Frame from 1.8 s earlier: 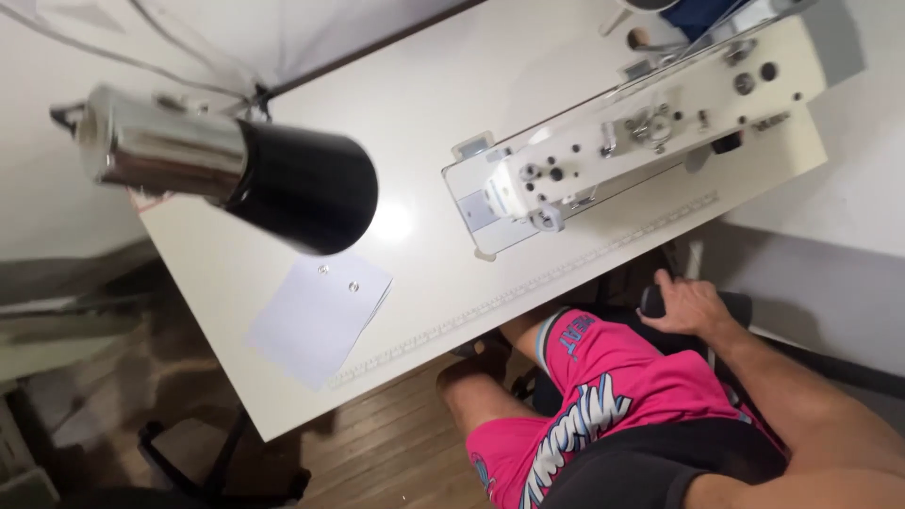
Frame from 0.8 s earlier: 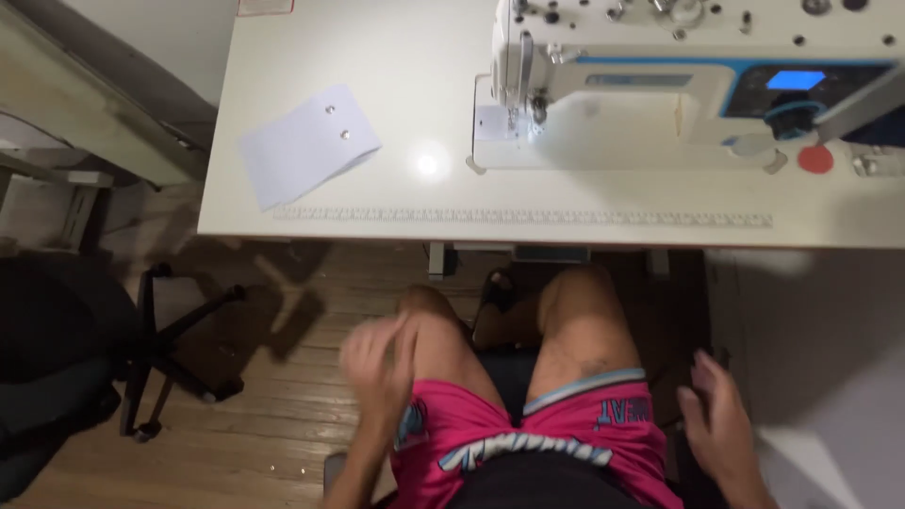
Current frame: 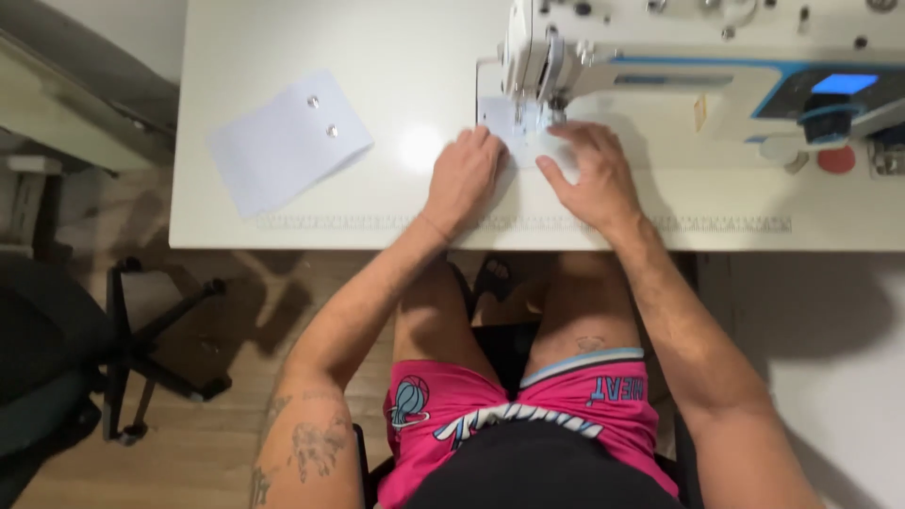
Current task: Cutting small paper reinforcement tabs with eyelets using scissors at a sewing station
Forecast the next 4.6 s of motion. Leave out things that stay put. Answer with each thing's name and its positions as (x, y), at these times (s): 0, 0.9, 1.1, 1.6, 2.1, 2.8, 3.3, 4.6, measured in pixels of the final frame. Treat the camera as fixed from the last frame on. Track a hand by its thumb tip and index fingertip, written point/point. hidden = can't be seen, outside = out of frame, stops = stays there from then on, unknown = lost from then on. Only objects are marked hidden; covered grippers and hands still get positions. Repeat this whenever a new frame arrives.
left hand: (502, 157)/(495, 161) (442, 126)/(434, 127) (437, 95)/(430, 102) (441, 30)/(438, 42) (478, 82)/(486, 72) (494, 73)/(494, 80) (497, 71)/(500, 67) (493, 29)/(492, 27)
right hand: (540, 163)/(550, 134) (513, 165)/(510, 144) (506, 158)/(508, 132) (505, 156)/(515, 123) (505, 158)/(515, 124) (516, 152)/(523, 129) (518, 159)/(526, 129) (519, 172)/(528, 151)

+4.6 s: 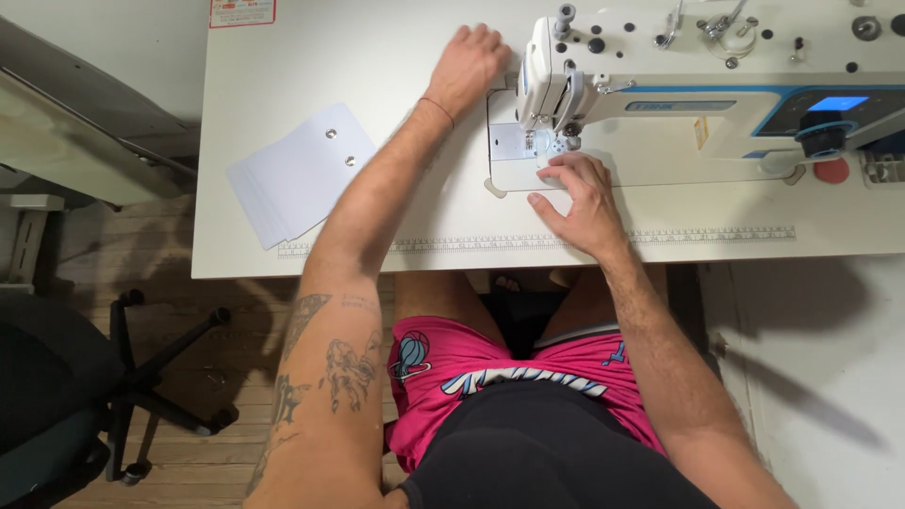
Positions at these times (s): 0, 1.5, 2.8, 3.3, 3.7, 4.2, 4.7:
white rectangular piece with two metal eyelets: (301, 173) (301, 173) (312, 173) (349, 200) (429, 250) (414, 333) (492, 277)
left hand: (499, 62)/(498, 61) (501, 109)/(499, 112) (325, 225)/(295, 197) (353, 258)/(360, 258) (393, 308)/(376, 322) (371, 292)/(362, 282) (455, 290)/(455, 266)
right hand: (534, 197)/(542, 176) (535, 197)/(543, 185) (524, 206)/(539, 176) (494, 232)/(502, 201) (439, 288)/(421, 274) (487, 291)/(487, 255) (540, 262)/(541, 231)

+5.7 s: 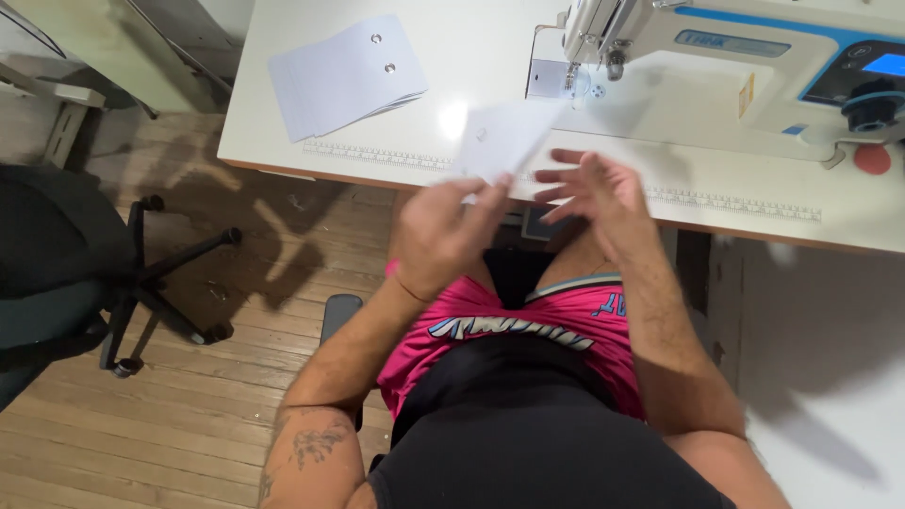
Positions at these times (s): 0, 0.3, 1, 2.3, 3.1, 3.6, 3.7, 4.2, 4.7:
white rectangular piece with two metal eyelets: (506, 146) (525, 180) (526, 173) (517, 156) stops
left hand: (499, 196)/(504, 180) (556, 232)/(548, 199) (495, 152)/(489, 116) (557, 163)/(578, 137) (580, 157)/(574, 141) (570, 154)/(571, 135) (569, 155)/(572, 134) (566, 152)/(571, 127) (556, 151)/(571, 128)
right hand: (580, 156)/(559, 152) (560, 175)/(553, 185) (577, 173)/(584, 157) (555, 196)/(561, 167) (542, 215)/(554, 181) (537, 223)/(548, 188) stops

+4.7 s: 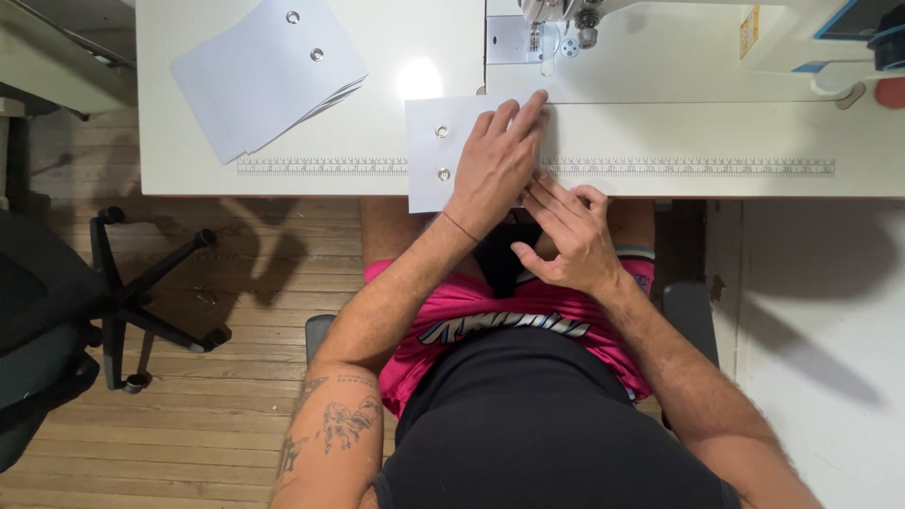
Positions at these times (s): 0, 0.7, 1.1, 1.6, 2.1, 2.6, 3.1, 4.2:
white rectangular piece with two metal eyelets: (475, 153) (472, 154) (469, 112) (470, 102) stops
left hand: (526, 138)/(540, 109) (545, 144)/(540, 107) (570, 146)/(541, 71) (582, 151)/(541, 57) (586, 158)/(542, 53) (579, 147)/(539, 52) (575, 143)/(545, 46) (534, 112)/(539, 76)
right hand: (512, 238)/(521, 198) (506, 246)/(517, 200) (500, 221)/(517, 175) (503, 215)/(519, 156) (500, 212)/(523, 158) (501, 207)/(525, 165) (499, 207)/(520, 155) (496, 213)/(516, 144)

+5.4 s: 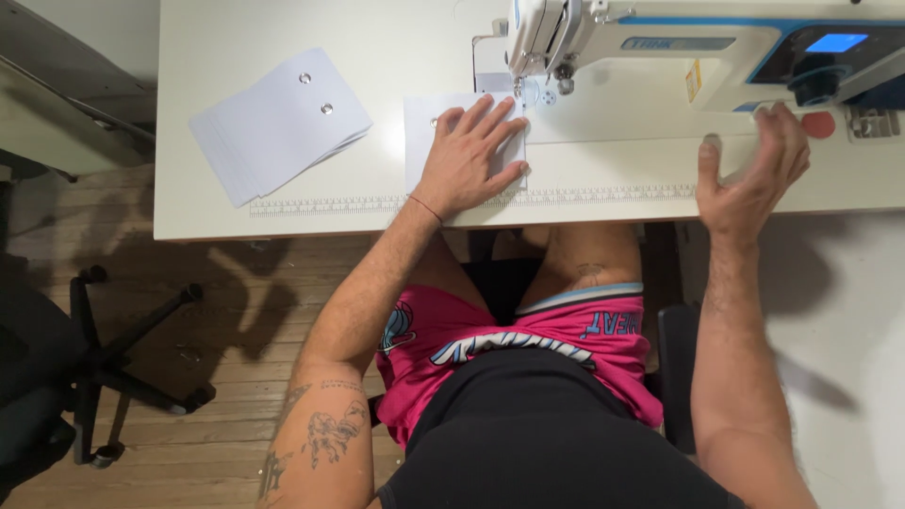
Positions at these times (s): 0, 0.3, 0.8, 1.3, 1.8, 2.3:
right hand: (706, 142)/(755, 113) (708, 144)/(753, 114) (709, 145)/(750, 116) (722, 142)/(735, 127) (719, 146)/(754, 114) (718, 146)/(754, 114)

